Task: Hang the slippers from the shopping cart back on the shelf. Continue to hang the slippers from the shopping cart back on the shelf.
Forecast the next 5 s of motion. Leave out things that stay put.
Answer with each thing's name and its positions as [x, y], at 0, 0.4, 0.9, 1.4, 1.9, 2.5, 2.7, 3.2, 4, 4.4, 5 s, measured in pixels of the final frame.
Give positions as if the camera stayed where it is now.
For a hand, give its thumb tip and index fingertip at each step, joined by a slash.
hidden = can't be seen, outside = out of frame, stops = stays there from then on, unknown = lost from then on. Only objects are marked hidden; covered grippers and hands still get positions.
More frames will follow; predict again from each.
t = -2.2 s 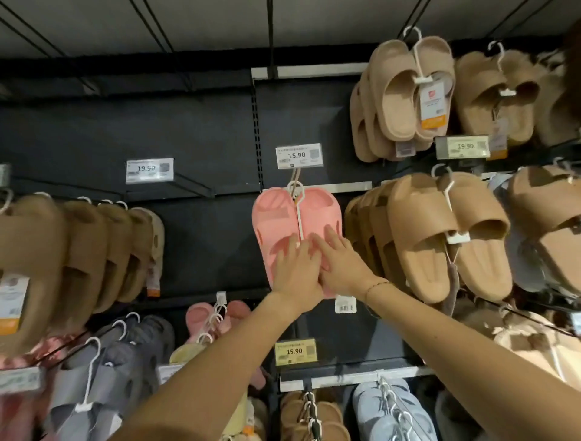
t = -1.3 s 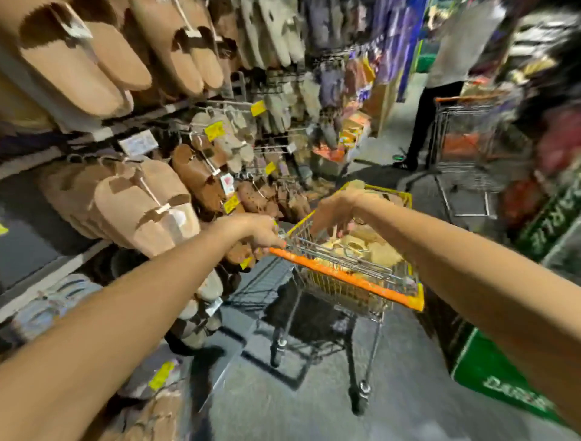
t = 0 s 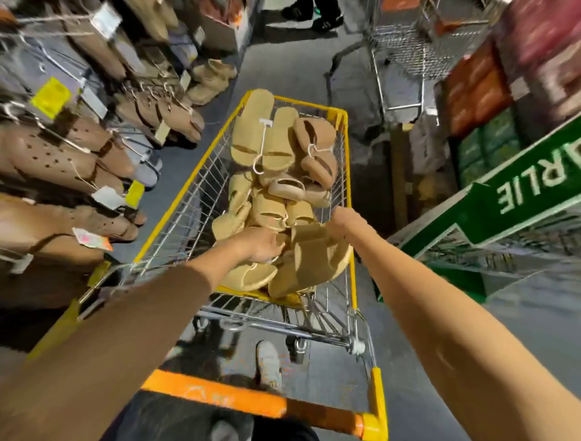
yellow pair of slippers: [310, 261] [311, 259] [296, 221] outside hidden hidden hidden hidden hidden hidden hidden
left hand: [280, 242]/[270, 255] [273, 241]/[268, 252] [256, 211]/[253, 188] unknown
right hand: [332, 225]/[333, 222] [325, 223]/[325, 215] [301, 200]/[300, 194] unknown

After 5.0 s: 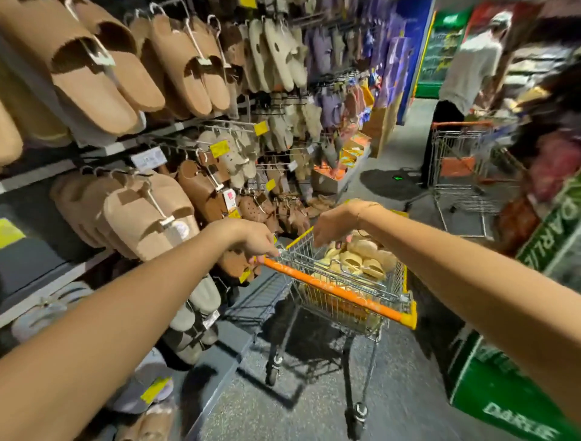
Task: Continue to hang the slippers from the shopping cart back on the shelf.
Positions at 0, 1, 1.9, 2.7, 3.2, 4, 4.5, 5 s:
brown pair of slippers: [374, 250] [374, 250] [374, 250] [382, 233] [379, 227] [329, 205] [238, 199] [93, 255]
left hand: [276, 257]/[266, 263] [321, 243]/[314, 243] [363, 216]/[358, 220] [370, 227]/[369, 226] [375, 205]/[376, 205] [318, 142]/[320, 150] [208, 109]/[213, 114] outside
right hand: [315, 244]/[327, 246] [347, 238]/[354, 238] [380, 217]/[380, 210] [378, 222]/[380, 227] [387, 194]/[382, 200] [327, 142]/[326, 143] [228, 118]/[231, 141] outside

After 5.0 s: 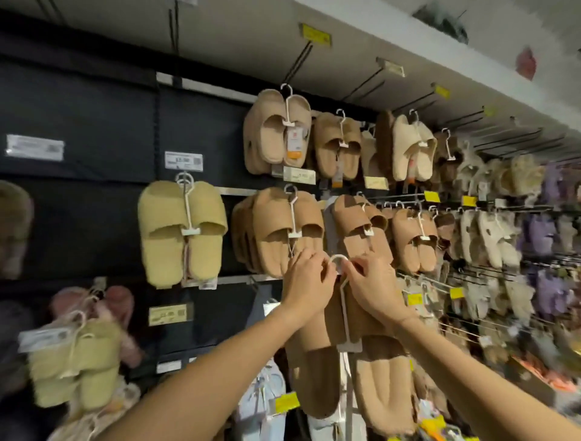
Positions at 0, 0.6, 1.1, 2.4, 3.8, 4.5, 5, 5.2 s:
brown pair of slippers: [350, 347] [162, 336] [40, 293] [63, 226] [23, 215] [56, 224] [78, 220] [82, 219]
left hand: [332, 260]/[331, 268] [160, 229]/[166, 237] [42, 199]/[46, 209] [62, 170]/[69, 174] [30, 163]/[40, 152] [60, 172]/[67, 175] [82, 216]/[77, 198] [86, 235]/[84, 221]
right hand: [343, 257]/[343, 276] [179, 228]/[175, 251] [74, 201]/[69, 220] [86, 172]/[86, 180] [56, 166]/[54, 161] [77, 173]/[79, 182] [89, 214]/[99, 196] [87, 229]/[108, 217]

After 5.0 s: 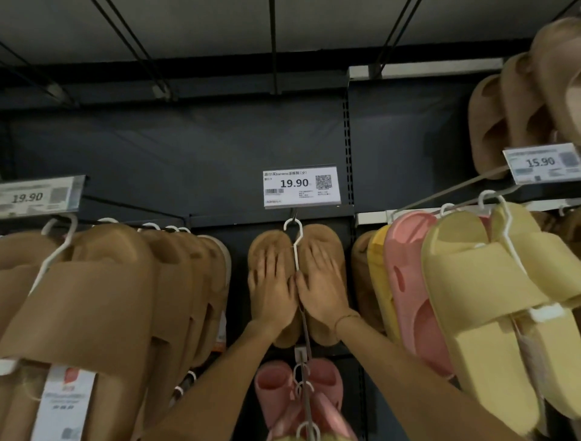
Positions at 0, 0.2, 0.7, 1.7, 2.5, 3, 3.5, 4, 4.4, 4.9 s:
brown pair of slippers: [297, 284] [296, 279] [301, 271] stops
left hand: [294, 274]/[281, 249] [297, 299]/[288, 277] [330, 419]/[316, 418] unknown
right hand: [301, 270]/[306, 243] [297, 290]/[311, 269] [337, 424]/[352, 424] unknown

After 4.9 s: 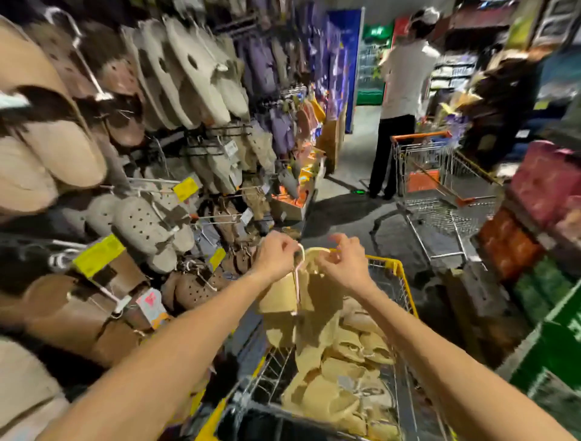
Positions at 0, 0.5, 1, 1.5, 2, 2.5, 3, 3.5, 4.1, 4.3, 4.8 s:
yellow pair of slippers: [301, 305] [168, 363] hidden hidden hidden hidden hidden hidden hidden hidden hidden
left hand: [292, 247]/[296, 262] [153, 235]/[170, 248] unknown
right hand: [315, 257]/[328, 249] [206, 313]/[212, 313] unknown

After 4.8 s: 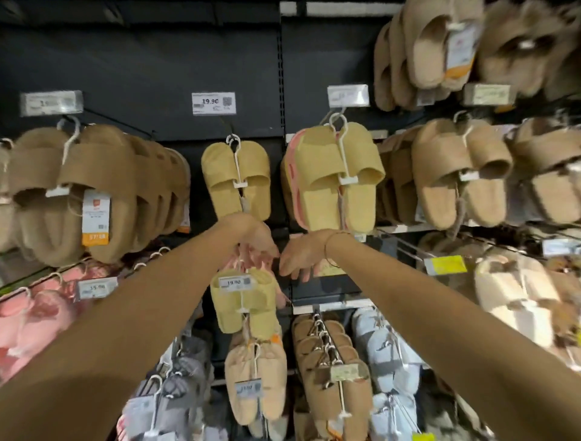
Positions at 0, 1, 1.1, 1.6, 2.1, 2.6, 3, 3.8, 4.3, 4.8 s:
left hand: [274, 259]/[265, 265] outside outside outside outside outside outside outside outside outside
right hand: [281, 274]/[285, 271] outside outside outside outside outside outside outside outside outside

